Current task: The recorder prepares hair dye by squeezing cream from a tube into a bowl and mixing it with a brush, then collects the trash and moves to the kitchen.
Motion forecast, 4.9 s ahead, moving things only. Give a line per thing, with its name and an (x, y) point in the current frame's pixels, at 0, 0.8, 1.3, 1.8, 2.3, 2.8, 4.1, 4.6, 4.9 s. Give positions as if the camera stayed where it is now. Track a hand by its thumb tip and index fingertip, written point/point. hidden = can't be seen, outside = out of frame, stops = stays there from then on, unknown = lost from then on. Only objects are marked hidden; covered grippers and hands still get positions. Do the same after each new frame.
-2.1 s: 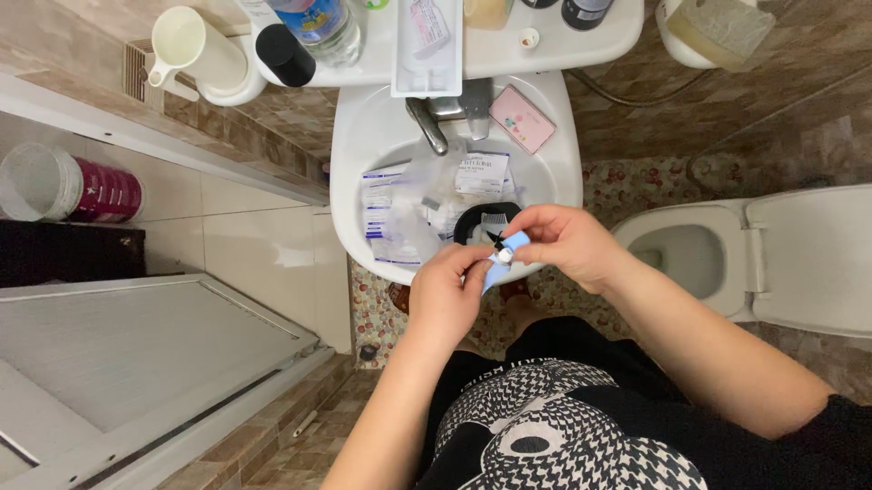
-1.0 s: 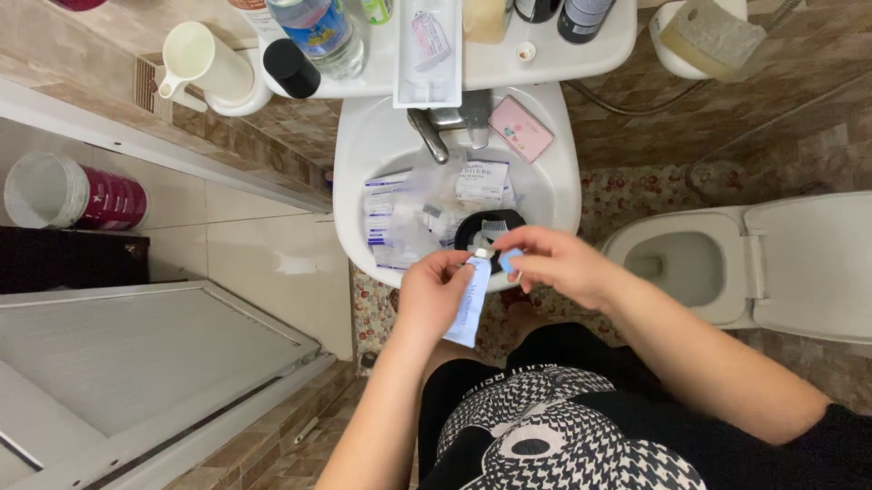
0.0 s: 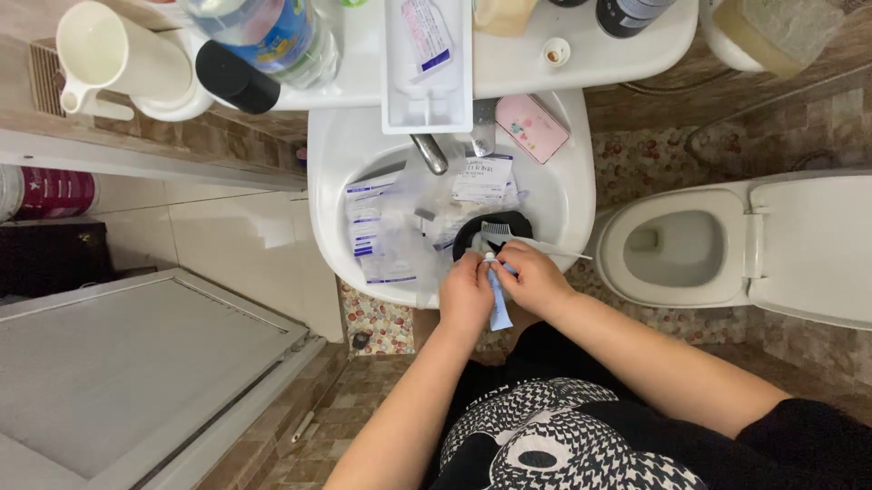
light blue cream tube: (497, 297) (461, 293) (468, 336) (475, 361) (449, 377) (468, 336) (485, 302) (497, 323) (505, 323)
small blue tube cap: (508, 268) (529, 254) (511, 291) (500, 291) (491, 316) (506, 313) (512, 306) (522, 308) (525, 303)
left hand: (484, 263)/(484, 264) (480, 265)/(484, 271) (496, 293)/(498, 301) (486, 308)/(486, 313) (475, 326)/(477, 337) (452, 307)/(443, 293) (493, 333)/(490, 331) (491, 317)/(485, 317) (503, 310)/(487, 300)
right hand: (495, 266)/(498, 266) (534, 258)/(528, 238) (515, 297)/(508, 271) (504, 268)/(504, 294) (490, 329)/(479, 300) (474, 323)/(477, 320) (484, 315)/(488, 313) (491, 316)/(493, 299) (499, 311)/(500, 300)

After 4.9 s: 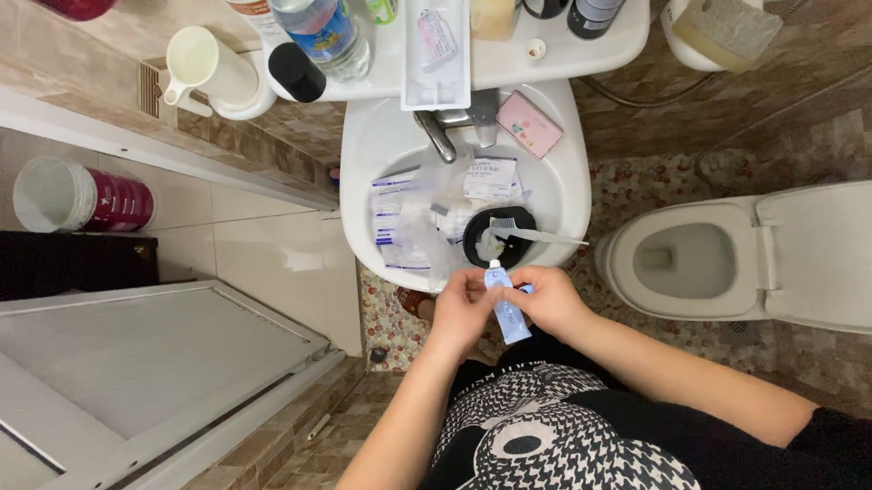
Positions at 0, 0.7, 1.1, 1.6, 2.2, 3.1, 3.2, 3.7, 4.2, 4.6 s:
light blue cream tube: (507, 305) (518, 300) (514, 281) (473, 281) (489, 319) (464, 357) (460, 350) (454, 317) (473, 238) (457, 198)
small blue tube cap: (526, 289) (534, 277) (526, 260) (565, 237) (521, 267) (486, 292) (488, 291) (475, 258) (491, 222) (466, 137)
left hand: (503, 289)/(490, 284) (502, 269)/(502, 269) (497, 252)/(497, 255) (464, 251)/(465, 246) (490, 287)/(494, 277) (468, 305)/(468, 304) (469, 301)/(464, 299) (463, 274)/(453, 271) (473, 235)/(464, 234) (447, 157)/(444, 155)
right hand: (501, 295)/(503, 286) (511, 268)/(508, 259) (508, 254)/(506, 247) (557, 249)/(550, 227) (524, 284)/(513, 251) (488, 300)/(480, 277) (484, 282)/(477, 275) (489, 255)/(470, 239) (497, 202)/(498, 223) (525, 158)/(511, 196)

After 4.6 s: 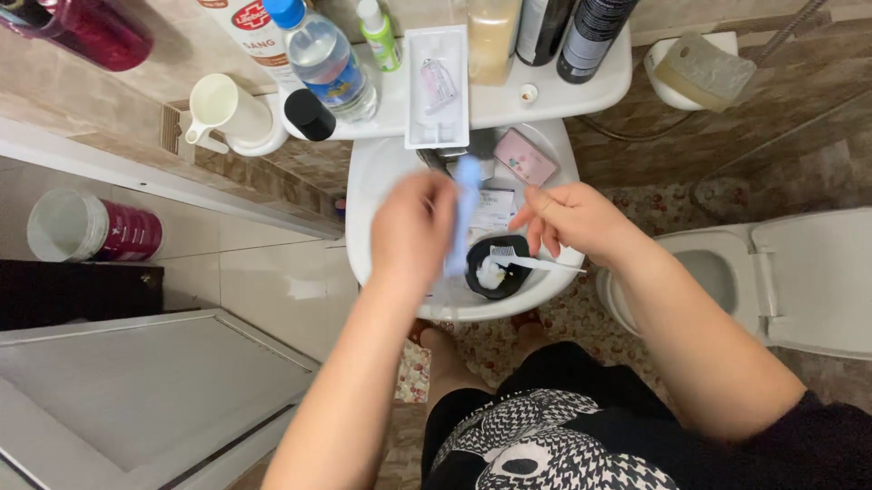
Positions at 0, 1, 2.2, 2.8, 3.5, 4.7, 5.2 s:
light blue cream tube: (461, 227) (421, 110) stops
small blue tube cap: (469, 171) (434, 68) stops
black mixing bowl: (499, 267) (498, 267) (503, 266) (489, 280) (491, 282) (510, 272) (522, 272)
white tint brush with comb: (534, 263) (525, 274) (561, 223) (562, 236) (527, 285) (551, 294) (576, 295)
left hand: (451, 189)/(448, 188) (459, 268)/(454, 267) (460, 290)/(460, 267) (428, 293)/(434, 259) (431, 285)/(432, 258) (462, 280)/(451, 251) (476, 273)/(465, 247)
right hand: (524, 190)/(512, 225) (540, 282)/(545, 277) (576, 246)/(552, 250) (608, 275)/(598, 295) (570, 314)/(566, 299) (601, 304)/(598, 292) (620, 305)/(618, 297)

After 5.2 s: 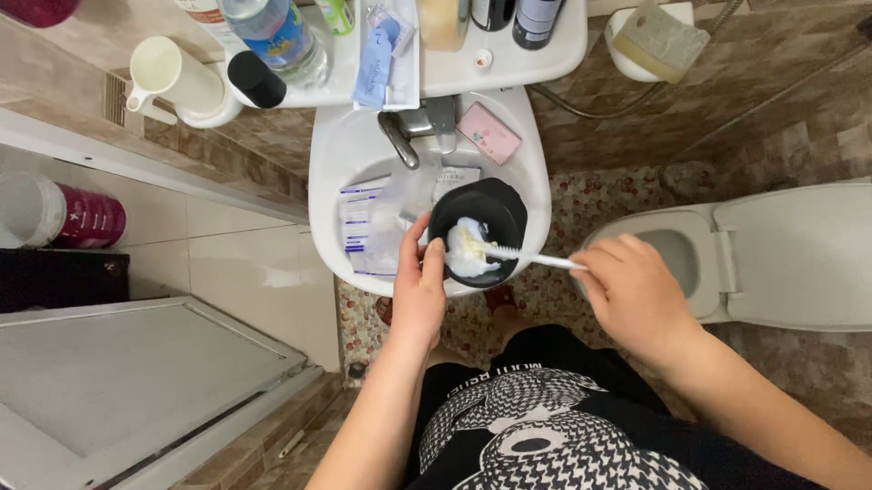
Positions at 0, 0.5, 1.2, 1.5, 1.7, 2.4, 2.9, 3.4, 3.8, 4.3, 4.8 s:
black mixing bowl: (477, 234) (485, 236) (483, 217) (485, 212) stops
white tint brush with comb: (531, 257) (538, 236) (564, 200) (559, 197) (551, 195) (543, 190) (522, 214) (535, 233) (546, 220) (528, 237) (525, 234)
left hand: (433, 237)/(423, 213) (446, 234)/(441, 223) (473, 232)/(459, 231) (482, 225)/(453, 231) (484, 224)/(463, 228) (486, 220)/(472, 224) (476, 235)/(467, 232) (476, 234)/(461, 226) (480, 233)/(468, 225) (476, 238)/(467, 231) (475, 238)/(457, 217)
right hand: (573, 266)/(571, 258) (570, 267)/(566, 258) (573, 227)/(574, 225) (567, 219)/(572, 216) (565, 210)/(568, 208) (562, 204)/(564, 204) (551, 223)/(547, 222) (560, 247)/(560, 241) (562, 244)/(561, 242) stops

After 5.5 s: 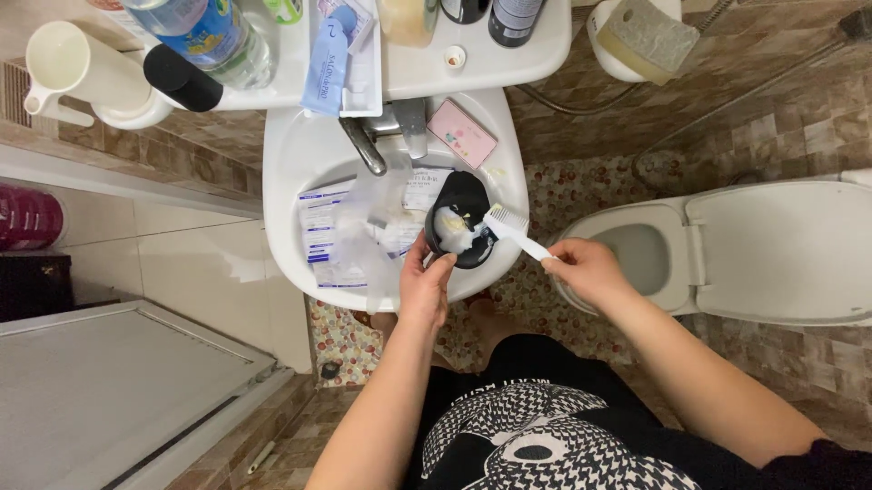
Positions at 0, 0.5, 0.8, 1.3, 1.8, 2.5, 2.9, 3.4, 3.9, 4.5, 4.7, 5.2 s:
black mixing bowl: (461, 220) (455, 222) (460, 219) (465, 214) (464, 213) (441, 242) (404, 255) (369, 263) (383, 262) (393, 267) (388, 268) (400, 271)
white tint brush with comb: (522, 240) (534, 196) (529, 188) (526, 188) (521, 186) (466, 258) (426, 262) (401, 271) (418, 278) (416, 273) (425, 297) (420, 270)
left hand: (457, 255)/(427, 230) (455, 243)/(433, 235) (460, 234)/(436, 239) (465, 226)/(438, 235) (465, 228)/(438, 234) (434, 274)/(419, 256) (394, 295)/(376, 271) (366, 308)/(335, 278) (375, 315)/(342, 275) (380, 318)/(354, 276) (379, 320)/(353, 278) (384, 320)/(361, 276)
right hand: (547, 261)/(548, 256) (560, 213)/(559, 211) (554, 201)/(553, 197) (552, 203)/(548, 198) (547, 201)/(547, 200) (491, 260)/(498, 263) (452, 267)/(455, 256) (431, 268)/(435, 270) (456, 278)/(462, 283) (459, 277)/(462, 278) (464, 294)/(464, 295) (462, 272)/(466, 276)

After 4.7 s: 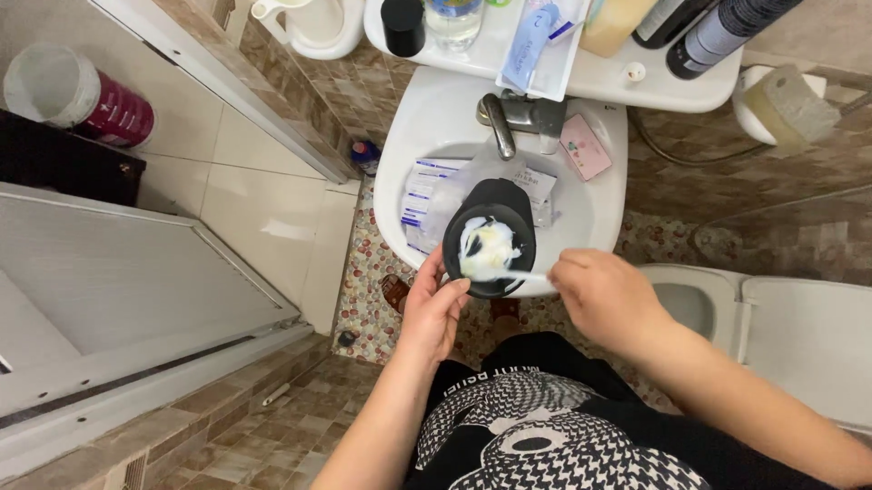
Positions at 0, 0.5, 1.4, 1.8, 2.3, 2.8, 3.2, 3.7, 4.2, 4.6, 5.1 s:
black mixing bowl: (489, 241) (502, 245) (510, 250) (513, 248) (509, 249) (509, 247) (503, 242) (504, 237) (500, 236) (508, 239) (511, 242)
white tint brush with comb: (518, 275) (521, 249) (539, 266) (550, 264) (538, 275) (537, 259) (538, 256) (527, 263) (519, 276) (538, 268) (545, 260)
left hand: (471, 283)/(450, 242) (479, 283)/(460, 242) (488, 286)/(469, 246) (488, 285)/(474, 246) (484, 287)/(470, 247) (490, 286)/(469, 243) (485, 282)/(464, 240) (497, 286)/(473, 243) (496, 289)/(474, 253) (503, 288)/(482, 256) (508, 291)/(482, 249)
right hand: (558, 282)/(556, 283) (561, 261)/(563, 266) (583, 282)/(579, 280) (588, 284)/(580, 280) (575, 283)/(567, 281) (574, 276)/(567, 274) (576, 275)/(569, 272) (560, 286)/(559, 277) (565, 293)/(560, 288) (573, 286)/(564, 284) (589, 286)/(576, 280)

